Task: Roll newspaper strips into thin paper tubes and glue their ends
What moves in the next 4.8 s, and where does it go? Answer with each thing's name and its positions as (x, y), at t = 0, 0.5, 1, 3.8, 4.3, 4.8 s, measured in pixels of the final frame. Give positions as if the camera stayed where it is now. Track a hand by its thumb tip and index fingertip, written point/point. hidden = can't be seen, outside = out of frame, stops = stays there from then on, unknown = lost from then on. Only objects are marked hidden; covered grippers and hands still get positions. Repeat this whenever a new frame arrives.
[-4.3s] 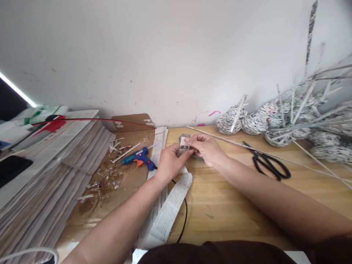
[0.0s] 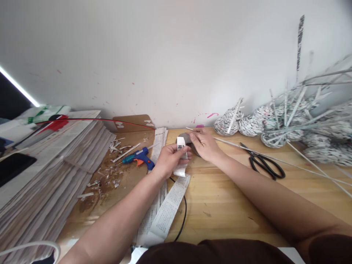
newspaper strip: (178, 188) (179, 187) (179, 186) (195, 189) (185, 186) (181, 184)
left hand: (190, 147)/(190, 149) (193, 149)/(193, 154) (194, 150)/(195, 156) unknown
right hand: (190, 134)/(187, 138) (183, 141)/(185, 145) (182, 146)/(183, 148) (195, 134)/(196, 139) (192, 132)/(192, 136) (185, 149)/(182, 148)

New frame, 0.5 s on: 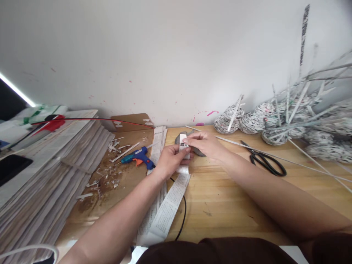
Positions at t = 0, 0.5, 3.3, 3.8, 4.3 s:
newspaper strip: (178, 186) (179, 186) (194, 190) (185, 186) (180, 184)
right hand: (182, 140)/(184, 143) (181, 145)/(182, 147) (194, 133)/(195, 138) (190, 131)/(192, 135) (184, 148)/(181, 146)

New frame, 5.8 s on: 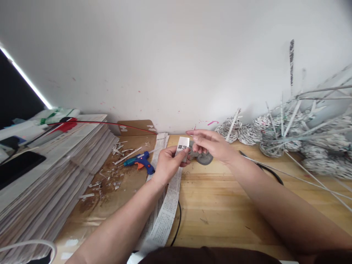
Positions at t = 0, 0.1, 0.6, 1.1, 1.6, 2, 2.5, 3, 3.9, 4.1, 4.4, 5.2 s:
left hand: (189, 149)/(189, 153) (189, 149)/(190, 153) (191, 150)/(191, 155) (191, 151)/(191, 156) (193, 154)/(192, 157) (195, 155)/(192, 156) (195, 154)/(194, 158) (193, 152)/(192, 155) stops
right hand: (192, 137)/(186, 135) (188, 144)/(184, 143) (189, 143)/(189, 149) (189, 142)/(193, 149) (188, 141)/(191, 147) (187, 142)/(192, 147) (186, 142)/(193, 148) (186, 147)/(187, 150) stops

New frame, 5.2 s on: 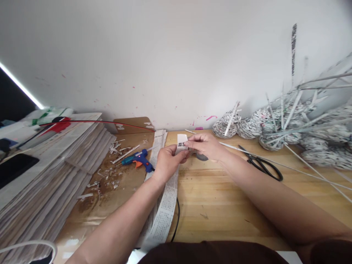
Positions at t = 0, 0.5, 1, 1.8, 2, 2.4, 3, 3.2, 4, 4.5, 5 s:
left hand: (191, 151)/(189, 151) (191, 152)/(190, 152) (192, 153)/(187, 154) (191, 150)/(190, 154) (191, 150)/(191, 155) (193, 151)/(192, 153) (192, 151)/(193, 154) (195, 153)/(193, 154) (195, 152)/(194, 154) stops

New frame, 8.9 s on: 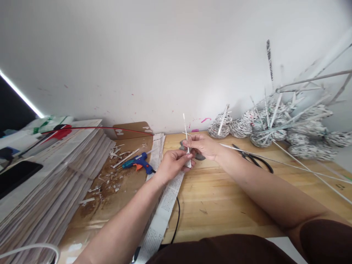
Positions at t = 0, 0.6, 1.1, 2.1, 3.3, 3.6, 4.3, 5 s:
left hand: (194, 154)/(195, 159) (193, 154)/(194, 159) (195, 157)/(195, 162) (199, 162)/(198, 169) (195, 156)/(195, 161) stops
right hand: (183, 142)/(187, 148) (183, 146)/(188, 149) (184, 139)/(188, 142) (197, 120)/(193, 126) (187, 145)/(184, 147) (185, 143)/(186, 146) stops

